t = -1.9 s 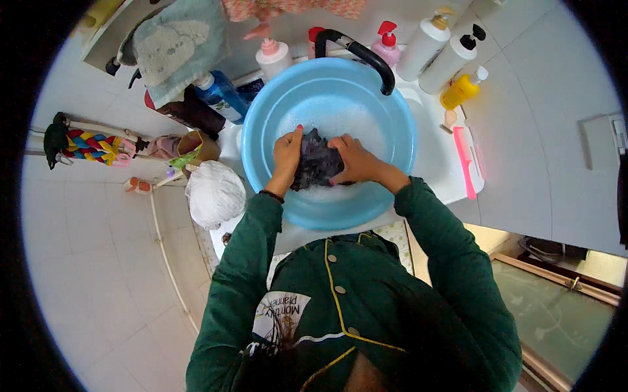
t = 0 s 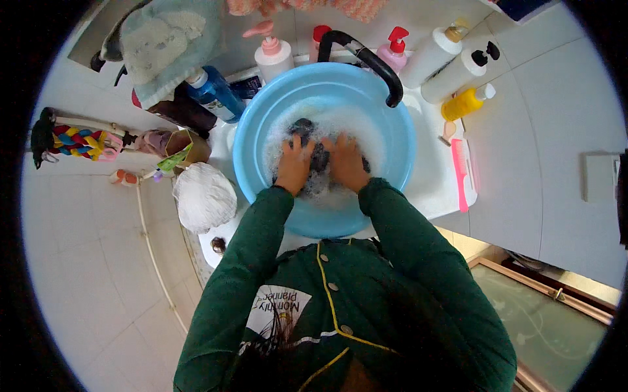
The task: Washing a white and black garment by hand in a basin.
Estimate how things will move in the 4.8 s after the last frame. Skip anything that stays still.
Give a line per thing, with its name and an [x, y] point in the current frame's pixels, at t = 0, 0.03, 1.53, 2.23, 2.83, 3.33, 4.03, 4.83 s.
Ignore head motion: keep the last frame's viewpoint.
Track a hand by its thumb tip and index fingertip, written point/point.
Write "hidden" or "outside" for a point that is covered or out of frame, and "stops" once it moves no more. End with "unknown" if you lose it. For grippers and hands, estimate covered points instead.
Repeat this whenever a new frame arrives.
dark gray-black garment: [319, 155] [319, 154] [332, 166] [321, 162] [297, 181] [297, 181] [314, 179] [322, 163]
left hand: [304, 156]/[313, 135] [304, 153]/[313, 132] [306, 130]/[307, 122] [315, 175]/[315, 139] [358, 180]/[357, 170] [378, 222]/[382, 214] [321, 131]/[327, 124] [311, 136]/[307, 133]
right hand: [332, 159]/[325, 133] [331, 158]/[327, 130] [382, 86]/[368, 86] [328, 182]/[325, 143] [375, 84]/[367, 83] [381, 58]/[375, 59] [327, 127]/[327, 107] [328, 174]/[340, 136]

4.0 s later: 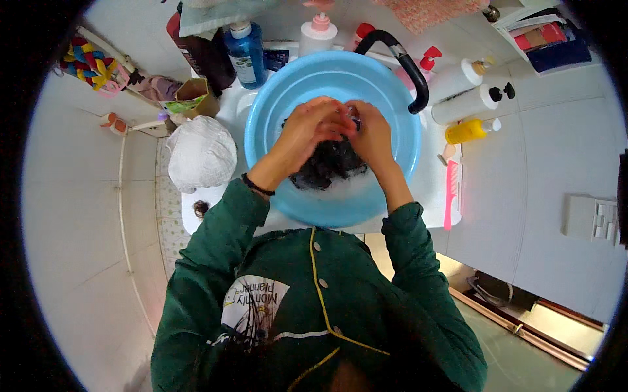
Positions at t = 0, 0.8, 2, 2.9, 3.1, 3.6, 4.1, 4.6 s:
dark gray-black garment: [327, 160] [332, 149] [348, 143] [336, 148] [334, 154] [329, 149] stops
left hand: [346, 116]/[349, 113] [327, 122]/[321, 118] [301, 99]/[293, 95] [324, 125]/[329, 129] [323, 162]/[316, 161] [294, 119]/[312, 121] [291, 147]/[276, 140] [302, 137]/[312, 133]
right hand: [344, 117]/[349, 99] [332, 162]/[351, 130] [395, 155]/[398, 124] [335, 128]/[344, 126] [349, 130]/[365, 112] [298, 159]/[305, 144] [353, 160]/[358, 127] [316, 168]/[313, 147]

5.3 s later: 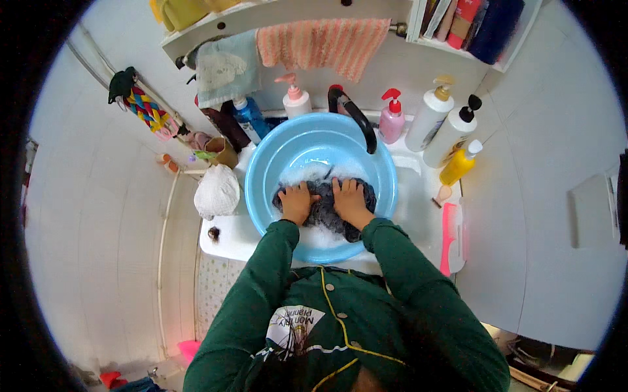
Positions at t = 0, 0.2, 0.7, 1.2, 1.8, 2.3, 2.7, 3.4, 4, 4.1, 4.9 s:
dark gray-black garment: [324, 204] [321, 205] [325, 202] [324, 207] [327, 203] [324, 199] [296, 169] [316, 191] [322, 196] [319, 197] [322, 192]
left hand: [317, 196]/[299, 183] [299, 183]/[286, 180] [281, 160]/[294, 161] [302, 185]/[300, 169] [308, 196]/[303, 176] [324, 193]/[319, 175] [269, 132]/[307, 135] [309, 172]/[317, 171] [309, 178]/[333, 182] [305, 176]/[329, 181] [329, 168]/[337, 168]
right hand: [337, 196]/[336, 173] [343, 192]/[346, 177] [281, 191]/[288, 179] [326, 183]/[334, 168] [334, 198]/[328, 175] [316, 164]/[322, 163] [289, 155]/[302, 132] [344, 176]/[355, 168] [334, 197]/[334, 172] [333, 197]/[330, 175] [326, 195]/[338, 162]

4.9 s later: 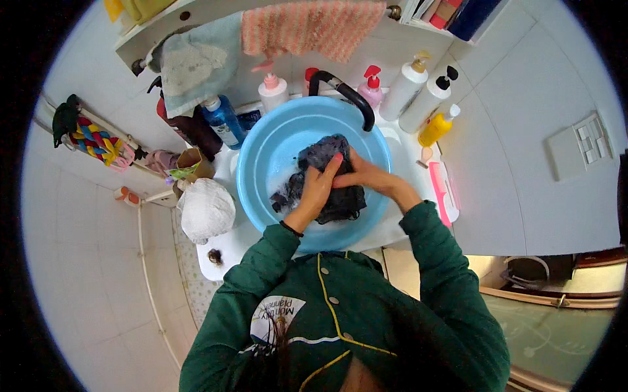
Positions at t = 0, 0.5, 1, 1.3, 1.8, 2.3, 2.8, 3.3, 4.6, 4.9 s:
dark gray-black garment: [327, 178] [324, 190] [321, 174] [316, 189] [326, 178] [324, 190] [323, 181] [324, 190] [331, 183] [327, 184]
left hand: [333, 152]/[335, 152] [312, 158]/[322, 154] [306, 145]/[319, 140] [289, 152]/[306, 154] [311, 137]/[315, 134] [299, 156]/[316, 154] [305, 139]/[310, 141] [297, 148]/[310, 149] [269, 148]/[288, 148] [298, 153]/[310, 151]
right hand: [332, 181]/[332, 145] [316, 162]/[325, 158] [320, 159]/[317, 146] [305, 204]/[308, 184] [332, 151]/[332, 144] [309, 170]/[313, 169] [319, 141]/[322, 131] [311, 154]/[313, 159] [284, 165]/[289, 145] [299, 145]/[301, 132]

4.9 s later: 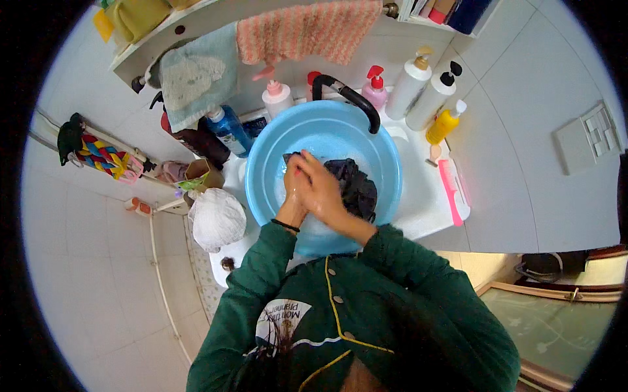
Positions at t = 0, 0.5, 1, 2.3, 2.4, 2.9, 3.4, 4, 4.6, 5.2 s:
dark gray-black garment: [345, 186] [341, 189] [349, 190] [325, 187] [325, 187] [323, 188] stops
left hand: [317, 155]/[330, 154] [326, 143]/[320, 130] [294, 125]/[302, 137] [298, 171]/[293, 169] [297, 170]/[293, 167] [283, 169]/[278, 168] [257, 170]/[266, 165] [284, 157]/[300, 153] [276, 155]/[291, 152] [265, 159]/[276, 156]
right hand: [318, 148]/[320, 134] [333, 133]/[321, 133] [309, 175]/[309, 159] [328, 163]/[326, 153] [328, 163]/[326, 151] [330, 161]/[328, 148] [346, 140]/[332, 134] [328, 159]/[324, 141] [321, 180]/[317, 169] [341, 169]/[343, 162]

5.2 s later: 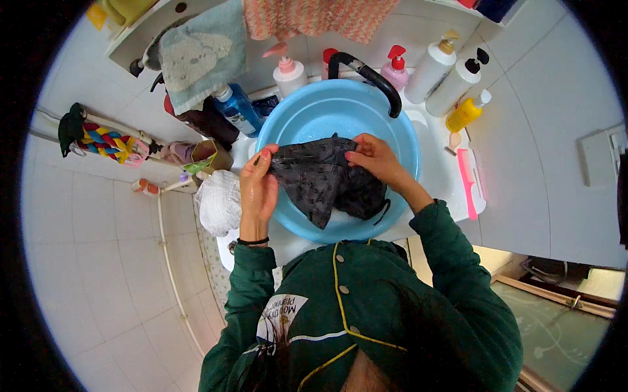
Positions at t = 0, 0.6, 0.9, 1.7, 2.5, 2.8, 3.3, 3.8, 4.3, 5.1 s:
dark gray-black garment: [325, 179] [328, 187] [327, 182] [318, 183] [325, 182] [334, 183] [338, 177] [356, 173] [365, 180] [353, 166]
left hand: [263, 148]/[276, 144] [294, 147]/[312, 148] [275, 146]/[288, 144] [257, 144]/[272, 144] [257, 150]/[265, 146] [299, 182]/[294, 165] [301, 168]/[297, 161] [306, 145]/[322, 145] [314, 158]/[325, 157] [316, 129]/[326, 135]
right hand: [346, 156]/[349, 148] [318, 172]/[317, 158] [346, 175]/[347, 158] [330, 188]/[337, 157] [352, 165]/[351, 139] [308, 171]/[310, 154] [328, 158]/[324, 148] [312, 161]/[317, 157] [306, 151]/[309, 154] [324, 131]/[328, 132]

